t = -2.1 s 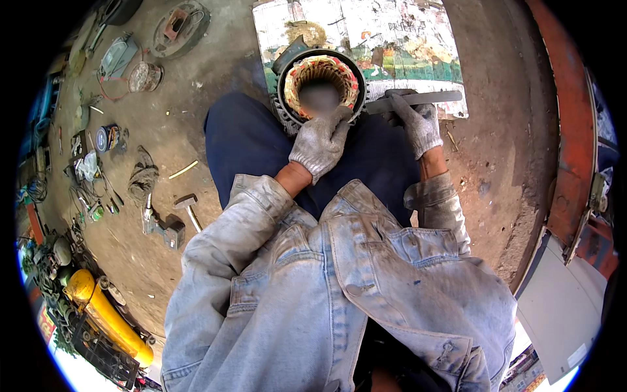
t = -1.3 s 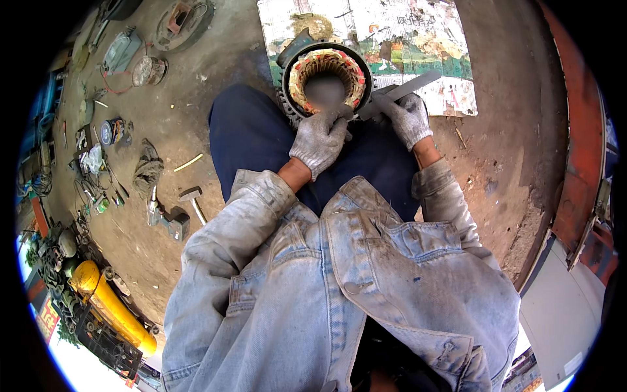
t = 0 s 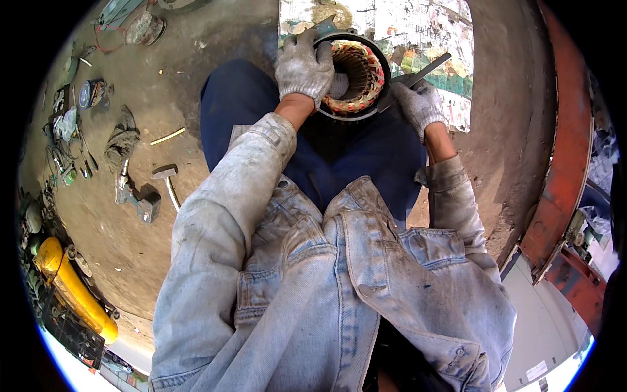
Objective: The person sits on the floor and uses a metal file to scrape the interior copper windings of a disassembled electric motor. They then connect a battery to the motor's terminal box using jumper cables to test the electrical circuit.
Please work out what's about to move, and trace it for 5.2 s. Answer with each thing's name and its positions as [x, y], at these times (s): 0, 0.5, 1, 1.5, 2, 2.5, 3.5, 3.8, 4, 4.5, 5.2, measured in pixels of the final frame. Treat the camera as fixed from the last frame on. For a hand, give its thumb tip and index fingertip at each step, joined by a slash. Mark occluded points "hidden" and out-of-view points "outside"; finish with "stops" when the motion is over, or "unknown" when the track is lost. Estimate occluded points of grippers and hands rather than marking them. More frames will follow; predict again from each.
flat metal file: [415, 78] [399, 99] [406, 128] [387, 127] [404, 134] [368, 125] [410, 44] [377, 25] [368, 24] [418, 106] [359, 119]
left hand: [328, 44]/[314, 31] [331, 46]/[317, 33] [330, 45]/[316, 33] [327, 42]/[313, 32] [324, 42]/[313, 34] [281, 41]/[289, 39] [292, 48]/[286, 50] [293, 50]/[290, 54] [290, 55]/[291, 56] [292, 51]/[294, 54] [278, 50]/[288, 48]
right hand: [392, 84]/[391, 89] [377, 98]/[375, 102] [384, 119]/[380, 113] [367, 117]/[365, 112] [384, 122]/[381, 115] [348, 119]/[344, 111] [384, 35]/[383, 32] [348, 27]/[349, 28] [338, 30]/[339, 30] [394, 98]/[390, 91] [341, 112]/[339, 108]

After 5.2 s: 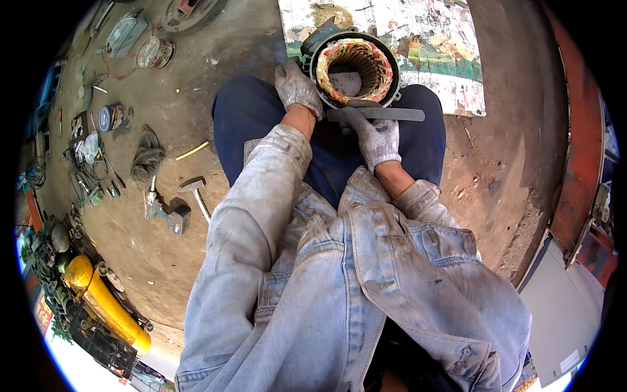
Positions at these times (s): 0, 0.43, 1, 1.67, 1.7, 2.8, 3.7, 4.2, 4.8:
electric motor housing with copper windings: [354, 73] [350, 75] [336, 80] [343, 91] [345, 90] [358, 80] stops
flat metal file: [376, 114] [413, 115] [394, 110] [391, 100] [378, 96] [379, 98] [382, 111] [380, 93] [369, 93]
left hand: [289, 58]/[298, 55] [289, 59]/[299, 61] [283, 62]/[296, 64] [290, 73]/[292, 72] [292, 73]/[292, 72] [305, 70]/[304, 73] [306, 73]/[307, 73] [310, 73]/[310, 72] [310, 70]/[309, 69]
right hand: [358, 109]/[355, 106] [402, 103]/[387, 107] [386, 114]/[372, 99] [408, 122]/[397, 100] [410, 119]/[398, 97] [418, 104]/[403, 93] [422, 120]/[415, 113] [409, 98]/[405, 92] [401, 97]/[378, 87]

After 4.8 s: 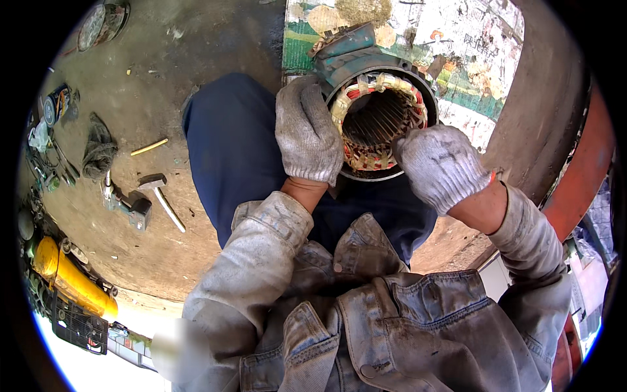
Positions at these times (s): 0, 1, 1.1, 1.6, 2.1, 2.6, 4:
electric motor housing with copper windings: [378, 119] [379, 118] [378, 119] [378, 118] [379, 117] [380, 118] [357, 111]
flat metal file: [384, 146] [407, 140] [406, 142] [403, 128] [407, 137] [411, 138] [384, 152]
left hand: [315, 87]/[312, 78] [324, 89]/[319, 77] [323, 87]/[319, 76] [321, 89]/[318, 78] [326, 87]/[319, 75] [324, 88]/[319, 77] [292, 77]/[291, 70]
right hand: [420, 167]/[399, 145] [440, 154]/[434, 143] [444, 156]/[441, 144] [434, 133]/[429, 128] [447, 140]/[437, 132] [443, 142]/[426, 131] [400, 184]/[392, 161]

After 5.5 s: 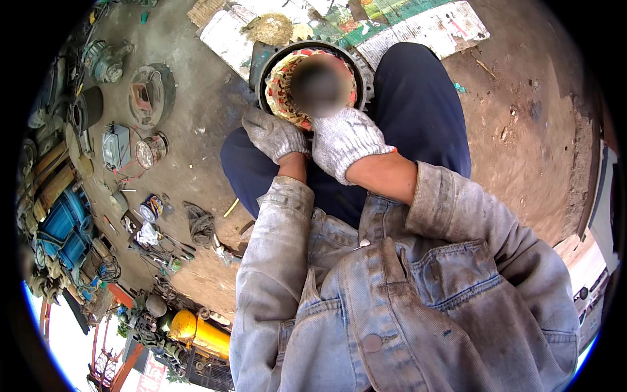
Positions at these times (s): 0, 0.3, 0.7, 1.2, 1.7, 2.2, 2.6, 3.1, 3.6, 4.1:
electric motor housing with copper windings: [311, 88] [308, 85] [314, 82] [314, 83] [313, 84] [320, 82] [317, 84] [326, 76] [322, 80] [320, 81]
flat metal file: hidden hidden hidden [308, 89] [314, 86] [342, 80] [351, 73] [350, 65] stops
left hand: [256, 106]/[256, 102] [254, 104]/[260, 102] [251, 100]/[262, 101] [253, 102]/[265, 100] [254, 99]/[267, 98] [265, 92]/[271, 92] [262, 93]/[270, 91] [286, 91]/[271, 90] [265, 92]/[273, 91] [265, 93]/[271, 90]
right hand: [318, 136]/[323, 133] [311, 128]/[316, 127] [313, 109]/[317, 105] [313, 101]/[312, 92] [322, 96]/[322, 100] [367, 87]/[357, 92] [369, 70]/[352, 80] [367, 59]/[348, 69] [368, 56]/[350, 69] [374, 62]/[352, 75]

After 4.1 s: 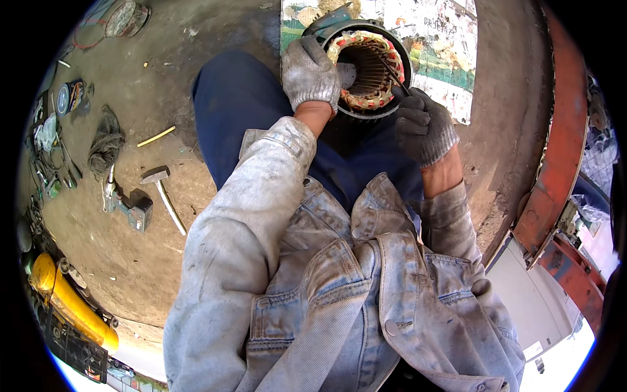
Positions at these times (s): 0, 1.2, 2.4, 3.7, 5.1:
left hand: [315, 40]/[311, 42] [325, 43]/[316, 41] [330, 54]/[317, 39] [343, 57]/[330, 43] [334, 57]/[327, 42]
right hand: [413, 90]/[392, 85] [407, 81]/[394, 81] [436, 84]/[420, 74] [421, 75]/[420, 72] [417, 63]/[409, 59]

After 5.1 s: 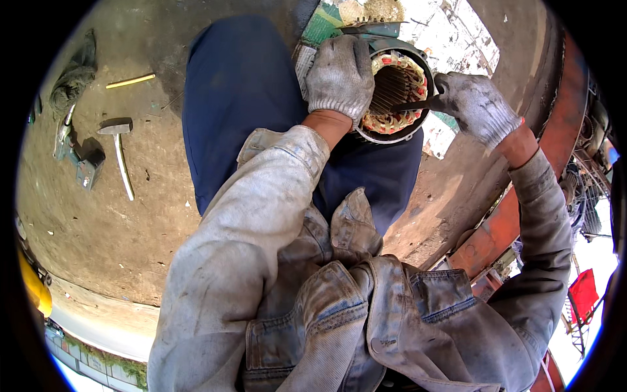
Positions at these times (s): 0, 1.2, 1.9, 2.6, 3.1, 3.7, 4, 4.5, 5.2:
electric motor housing with copper windings: [390, 90] [389, 91] [355, 72] [355, 68] [344, 63] [364, 69] [374, 76] [328, 53] [335, 60]
flat metal file: [419, 105] [409, 108] [422, 81] [429, 82] [426, 80] [425, 75] [437, 82] [382, 98] [370, 85]
left hand: [360, 62]/[361, 45] [354, 60]/[355, 43] [371, 70]/[383, 64] [350, 83]/[347, 74] [342, 60]/[337, 56] [368, 72]/[369, 72] outside outside/[337, 14] [334, 0]/[333, 19]
right hand: [437, 105]/[429, 95] [440, 110]/[425, 102] [411, 91]/[414, 86] [415, 94]/[419, 88] [412, 87]/[416, 82] [412, 86]/[416, 81] [421, 91]/[428, 88] [374, 125]/[374, 116] [363, 103]/[356, 101]

